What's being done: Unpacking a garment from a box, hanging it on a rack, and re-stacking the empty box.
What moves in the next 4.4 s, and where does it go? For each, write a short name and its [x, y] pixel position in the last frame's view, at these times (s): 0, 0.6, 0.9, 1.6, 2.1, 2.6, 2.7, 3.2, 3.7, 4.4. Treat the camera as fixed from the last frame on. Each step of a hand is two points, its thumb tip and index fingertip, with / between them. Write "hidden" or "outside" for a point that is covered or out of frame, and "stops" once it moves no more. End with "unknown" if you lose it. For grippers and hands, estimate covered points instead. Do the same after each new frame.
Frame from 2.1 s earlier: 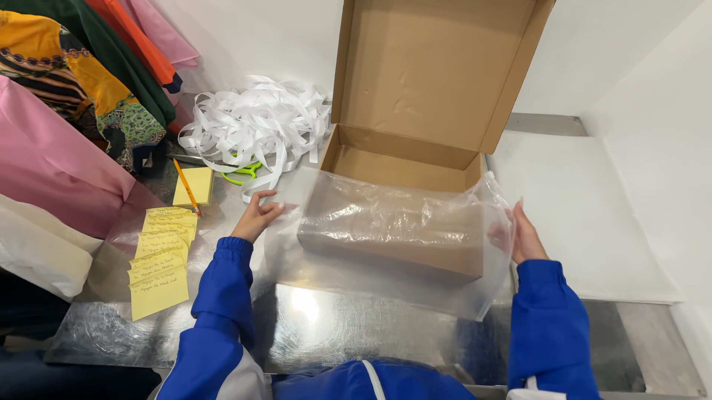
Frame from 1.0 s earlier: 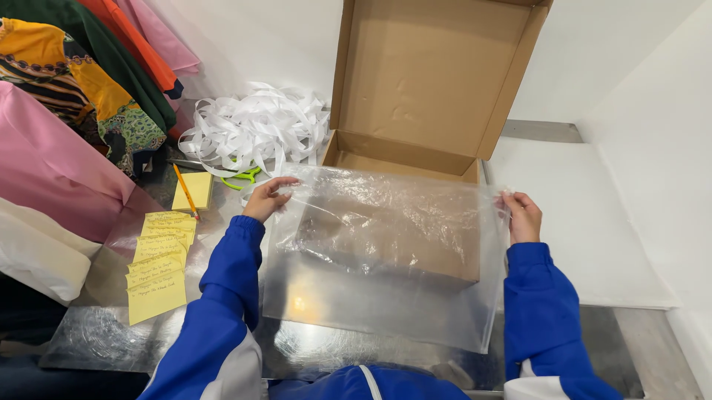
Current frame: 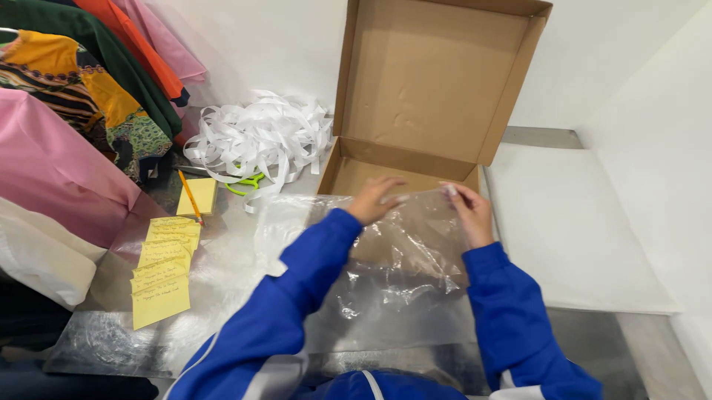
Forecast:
clear plastic zip bag: [373, 267] [380, 270] [381, 272] [383, 251] [398, 249] [547, 203] [544, 212] [579, 228] [581, 226] [573, 222]
left hand: [401, 199]/[407, 182] [447, 189]/[437, 193] [441, 182]/[440, 191] [344, 149]/[345, 157] [405, 166]/[402, 148] [414, 180]/[410, 161] [421, 185]/[418, 167] [419, 201]/[416, 193] [415, 216]/[415, 214] [415, 218]/[416, 219]
right hand: [450, 188]/[446, 182] [452, 191]/[450, 192] [448, 183]/[443, 190] [477, 246]/[476, 252] [436, 230]/[435, 219] [615, 268]/[624, 275] [608, 283]/[620, 287] [605, 298]/[621, 308] [619, 309]/[641, 318] [600, 287]/[615, 296]

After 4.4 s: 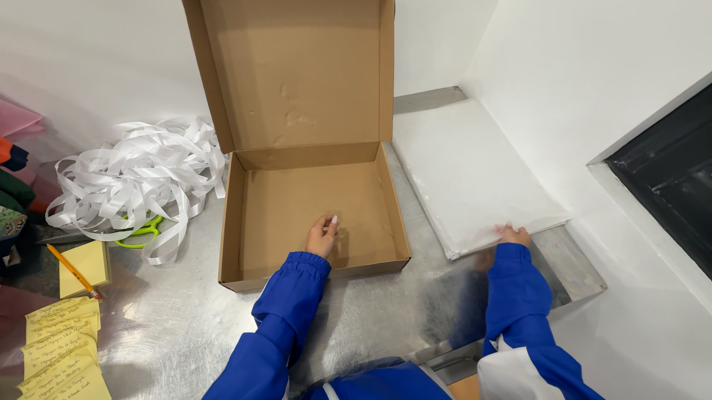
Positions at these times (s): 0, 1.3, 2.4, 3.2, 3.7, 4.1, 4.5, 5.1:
clear plastic zip bag: [473, 176] [456, 173] stops
brown cardboard box with hinged lid: [308, 159] [308, 159] [308, 159] [307, 159] [313, 176] [309, 168] [309, 202] [307, 223]
left hand: [335, 217]/[337, 216] [334, 220]/[336, 223] [301, 213]/[304, 214] [221, 157]/[221, 155] [227, 196]/[224, 186] [226, 162]/[225, 157] [209, 201]/[208, 195] [217, 262]/[211, 246]
right hand: [510, 223]/[524, 226] [405, 194]/[415, 173] [385, 206]/[364, 187] [393, 178]/[387, 162] [397, 148]/[446, 118] [376, 137]/[404, 118] [415, 169]/[436, 123] [413, 290]/[413, 254]

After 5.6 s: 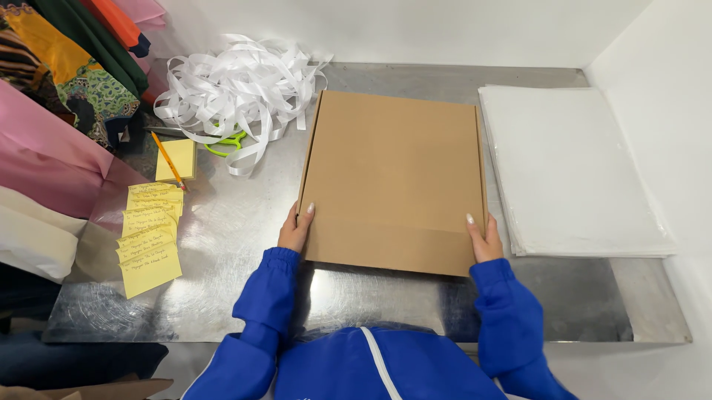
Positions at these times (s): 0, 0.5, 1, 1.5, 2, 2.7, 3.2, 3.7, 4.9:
brown cardboard box with hinged lid: [395, 181] [394, 180] [394, 174] [394, 168] [392, 166] [417, 213] [423, 288] [458, 376] outside
left hand: [319, 200]/[304, 197] [314, 207]/[297, 216] [312, 206]/[294, 216] [313, 206]/[295, 216] [302, 193]/[293, 215] [286, 236]/[293, 236] [285, 268]/[304, 260] [306, 336]/[327, 312] unknown
right hand: [464, 214]/[481, 206] [463, 214]/[475, 211] [469, 219]/[493, 212] [441, 242]/[476, 220] [471, 201]/[480, 212] [480, 335]/[484, 312] outside outside unknown

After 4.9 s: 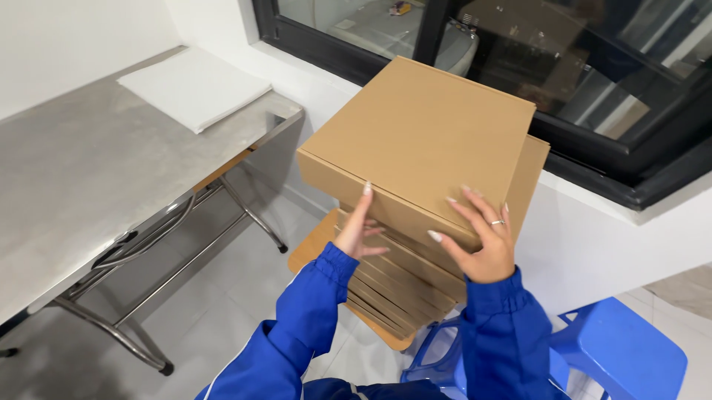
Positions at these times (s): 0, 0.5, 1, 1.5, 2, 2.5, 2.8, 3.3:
brown cardboard box with hinged lid: [421, 144] [442, 147] [459, 150] [452, 151] [447, 150] [450, 157] stops
left hand: [373, 184]/[363, 209] [357, 150]/[334, 150] [368, 155]/[355, 157] [337, 153]/[347, 155] [335, 157]/[342, 157] [310, 181]/[320, 174] [239, 234]/[247, 224] [93, 346]/[111, 333]
right hand: [434, 236]/[449, 204] [463, 227]/[479, 209] [492, 229]/[512, 213] [541, 238]/[511, 226] [532, 241]/[506, 229] [524, 252]/[537, 234] [424, 244]/[426, 233] [272, 244]/[266, 242]

